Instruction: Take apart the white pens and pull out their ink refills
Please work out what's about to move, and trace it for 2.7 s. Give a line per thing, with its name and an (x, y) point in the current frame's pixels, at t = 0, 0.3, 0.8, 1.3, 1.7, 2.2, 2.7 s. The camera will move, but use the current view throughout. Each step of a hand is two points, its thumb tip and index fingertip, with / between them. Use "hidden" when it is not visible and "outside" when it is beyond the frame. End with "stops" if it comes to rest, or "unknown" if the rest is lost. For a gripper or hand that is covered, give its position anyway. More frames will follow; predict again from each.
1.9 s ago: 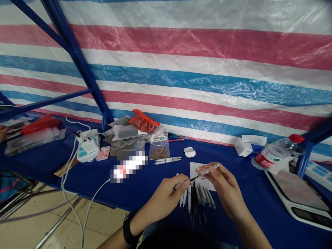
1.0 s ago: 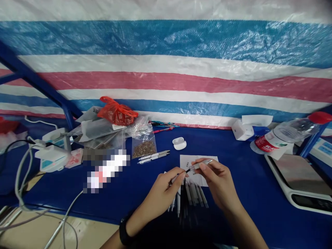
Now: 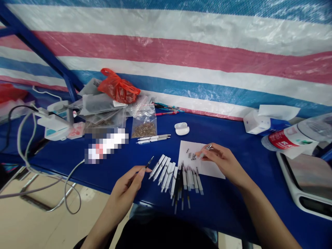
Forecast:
white pen barrel: (141, 172) (140, 170) (166, 200) (166, 205) (146, 164) (155, 165) (153, 170)
grey pen grip section: (205, 150) (212, 150) (180, 187) (184, 174) (186, 166) (193, 161) (202, 164)
black ink refill: (149, 162) (148, 160) (161, 177) (178, 198) (177, 189) (175, 178) (175, 178)
left hand: (144, 170)/(148, 173) (144, 167)/(147, 172) (178, 193)/(184, 199) (175, 198)/(179, 203) (150, 162)/(154, 151) (157, 166)/(163, 156) (158, 163)/(156, 173)
right hand: (202, 148)/(200, 155) (210, 145)/(210, 154) (178, 190)/(173, 189) unknown

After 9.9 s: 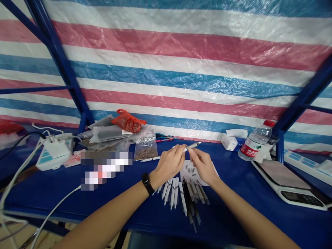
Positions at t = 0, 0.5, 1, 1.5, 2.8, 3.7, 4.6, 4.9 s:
white pen barrel: (186, 149) (189, 163) (186, 157) (184, 157) (185, 158) (185, 157) (183, 156) (182, 156)
grey pen grip section: (195, 145) (200, 154) (193, 153) (193, 153) (193, 155) (194, 154) (205, 156) (199, 160)
left hand: (183, 151)/(186, 148) (192, 158)/(190, 172) (187, 158)/(185, 161) (186, 158)/(186, 158) stops
right hand: (191, 145)/(196, 159) (193, 153)/(194, 167) (192, 150)/(196, 161) (191, 152)/(193, 149) (191, 154)/(192, 147) (192, 155)/(194, 144) (201, 147)/(203, 149) (192, 154)/(195, 154)

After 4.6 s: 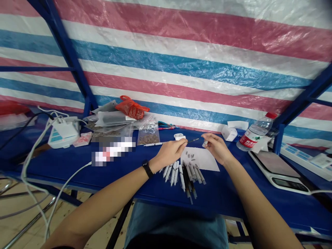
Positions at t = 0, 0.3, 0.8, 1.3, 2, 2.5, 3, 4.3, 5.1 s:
white pen barrel: (184, 143) (183, 143) (182, 142) (183, 143) (183, 144) (166, 146) (160, 158) (158, 163) (158, 163)
grey pen grip section: (205, 143) (199, 146) (202, 155) (203, 149) (201, 146) (205, 152) hidden hidden hidden
black ink refill: (193, 140) (191, 141) (190, 139) (191, 141) (193, 140) (195, 155) (192, 163) hidden hidden
white pen barrel: (151, 145) (151, 145) (151, 145) (151, 145) (151, 145) hidden hidden hidden (163, 143)
left hand: (185, 144)/(187, 144) (185, 145)/(187, 145) (183, 142)/(184, 144) (184, 144)/(185, 145) (186, 145)/(187, 145) (172, 148)/(170, 149) (166, 153)/(166, 153) (170, 151)/(166, 153) (167, 144)/(165, 144)
right hand: (202, 135)/(204, 137) (193, 141)/(195, 142) (196, 153)/(197, 155) (194, 142)/(193, 144) (196, 137)/(198, 140) (194, 148)/(197, 148) (185, 158)/(186, 158) (192, 171)/(198, 163) (190, 149)/(195, 152)

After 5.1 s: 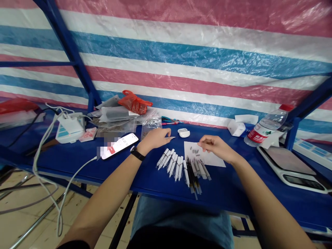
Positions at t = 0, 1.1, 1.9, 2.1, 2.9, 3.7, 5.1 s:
white pen barrel: (166, 138) (192, 142) (196, 144) (191, 139) (191, 136) (193, 137) (193, 140)
grey pen grip section: (172, 138) (203, 142) (209, 137) (205, 134) (201, 136) (202, 138) (203, 140)
left hand: (171, 139)/(168, 139) (193, 141)/(191, 142) (199, 143)/(191, 150) (197, 140)/(187, 148) (193, 139)/(186, 145) (192, 141)/(191, 140) (193, 143)/(190, 144)
right hand: (195, 144)/(200, 148) (194, 137)/(199, 149) (201, 133)/(204, 149) (197, 132)/(202, 148) (200, 134)/(199, 135) (200, 138)/(200, 134) (199, 139)/(201, 141)

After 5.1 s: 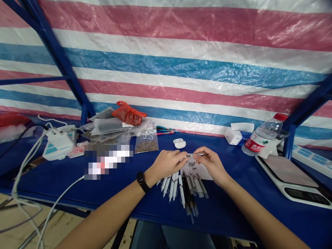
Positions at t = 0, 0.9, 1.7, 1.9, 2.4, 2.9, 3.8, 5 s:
white pen barrel: (187, 156) (182, 156) (181, 156) (181, 156) (176, 148) (174, 148) (183, 156) (180, 158)
black ink refill: hidden (191, 154) (190, 154) (189, 154) (185, 144) (184, 143) (188, 155) (187, 155)
left hand: (187, 158)/(185, 158) (185, 155)/(182, 157) (185, 157)/(183, 159) (185, 156)/(180, 159) (178, 148)/(176, 150) (177, 147)/(176, 147) (186, 157)/(180, 162) (186, 157)/(175, 164)
right hand: (193, 154)/(196, 156) (199, 151)/(200, 153) (202, 147)/(204, 151) (202, 146)/(204, 151) (194, 153)/(198, 158) (191, 155)/(197, 159) (196, 149)/(196, 150) (198, 148)/(198, 153)

